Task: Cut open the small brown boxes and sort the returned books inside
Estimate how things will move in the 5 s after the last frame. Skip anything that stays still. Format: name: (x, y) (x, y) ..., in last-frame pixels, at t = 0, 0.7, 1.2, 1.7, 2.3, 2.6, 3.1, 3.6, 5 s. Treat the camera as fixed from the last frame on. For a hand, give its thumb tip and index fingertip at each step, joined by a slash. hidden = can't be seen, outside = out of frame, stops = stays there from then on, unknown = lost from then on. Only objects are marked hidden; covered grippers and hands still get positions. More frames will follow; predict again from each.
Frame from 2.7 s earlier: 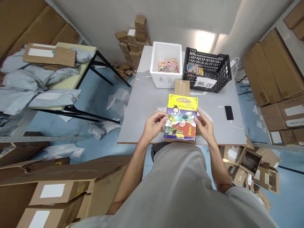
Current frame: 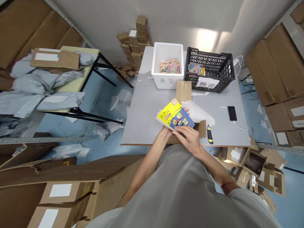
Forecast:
yellow and blue book: (175, 117) (192, 104) (196, 70) stops
white foam wrapping sheet: (196, 112) (196, 112) (196, 112) (183, 107) (185, 100) (187, 103) (186, 104) (180, 106) (189, 128)
left hand: (177, 108)/(185, 112) (186, 100)/(184, 91) (179, 73)/(175, 69) (170, 118)/(168, 113) (182, 111)/(179, 103) (174, 101)/(183, 106) (178, 108)/(177, 106) (172, 105)/(171, 104) (178, 127)/(178, 124)
right hand: (173, 133)/(171, 132) (201, 95)/(199, 94) (204, 78)/(204, 79) (198, 108)/(201, 114) (194, 99)/(189, 97) (179, 114)/(175, 105) (190, 113)/(190, 105) (188, 121)/(186, 121) (199, 126)/(199, 126)

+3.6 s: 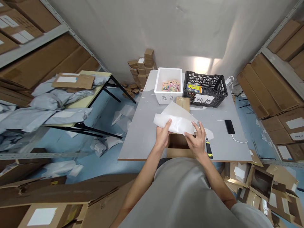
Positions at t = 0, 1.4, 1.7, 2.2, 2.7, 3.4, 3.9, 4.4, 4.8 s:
white foam wrapping sheet: (177, 120) (187, 140) (187, 147) (184, 143) (182, 148) (206, 175) (293, 218) outside hidden
open small brown box: (180, 145) (180, 145) (180, 145) (180, 145) (185, 145) (202, 166) (245, 190) (263, 179) (263, 179)
left hand: (171, 119)/(170, 118) (177, 140)/(177, 138) (175, 143)/(177, 142) (175, 141)/(178, 139) (164, 145)/(164, 146) (184, 167)/(184, 168) (265, 196)/(265, 197) outside (238, 180)/(236, 177)
right hand: (186, 134)/(184, 134) (197, 139)/(197, 139) (198, 144)/(197, 144) (192, 141)/(192, 139) (204, 147)/(203, 147) (232, 189)/(231, 191) outside outside (266, 202)/(262, 201)

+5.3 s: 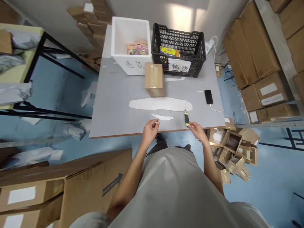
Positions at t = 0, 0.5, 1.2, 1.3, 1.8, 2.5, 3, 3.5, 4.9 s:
small brown box with white labels: (17, 220) (17, 220) (17, 220) (17, 220) (17, 220) outside outside (83, 136) (96, 132)
small brown box with peeling label: (26, 195) (26, 195) (26, 195) (26, 195) (26, 195) (26, 195) (26, 195) (26, 195) outside
left hand: (159, 123)/(160, 120) (117, 117)/(121, 117) (47, 211)/(53, 206) (37, 224)/(46, 216) outside outside outside (81, 162)/(84, 150) outside
right hand: (188, 126)/(187, 124) (149, 113)/(151, 113) (72, 163)/(78, 159) (65, 174)/(72, 169) outside outside/(31, 218) outside (57, 163)/(75, 155) outside

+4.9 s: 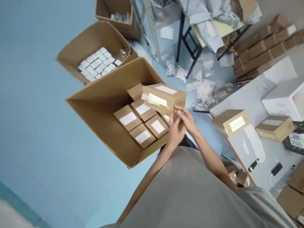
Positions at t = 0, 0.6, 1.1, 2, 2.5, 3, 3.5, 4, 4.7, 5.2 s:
small brown box with peeling label: (164, 99) (155, 102) (151, 101) (269, 145) (249, 133) stops
left hand: (179, 119)/(176, 109) (154, 115)/(149, 112) (150, 109)/(148, 107) (251, 155)/(260, 154) (235, 143)/(240, 140) (178, 131)/(178, 125) (147, 136)/(147, 131) (146, 121)/(145, 118) (139, 101)/(131, 98) unknown
right hand: (181, 108)/(179, 104) (168, 106)/(170, 102) (157, 100)/(160, 93) (249, 156)/(244, 149) (233, 142)/(232, 140) (204, 134)/(202, 134) (169, 127)/(170, 127) (158, 113)/(159, 113) (140, 95)/(140, 89) (144, 90)/(145, 84)

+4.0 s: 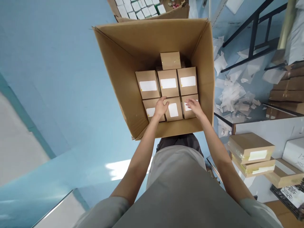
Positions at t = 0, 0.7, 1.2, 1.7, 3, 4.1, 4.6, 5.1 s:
small brown taped box: (171, 61) (168, 60) (172, 59) (165, 56) (278, 211) (254, 179) stops
left hand: (168, 101)/(167, 96) (167, 74)/(160, 65) unknown
right hand: (186, 101)/(185, 101) (172, 68)/(175, 62) (178, 64)/(182, 59) unknown

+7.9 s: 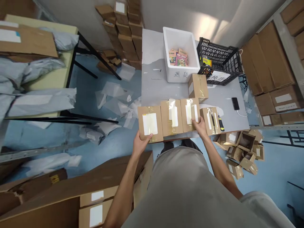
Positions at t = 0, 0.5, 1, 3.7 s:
small brown box with white labels: (150, 124) (151, 85) (156, 86) (156, 86)
small brown box with peeling label: (171, 117) (171, 85) (173, 86) (173, 86)
small brown taped box: (190, 114) (189, 85) stops
small brown box with square label: (210, 120) (210, 120) (210, 120) (189, 119)
left hand: (152, 134)/(146, 129) (153, 96)/(146, 91) unknown

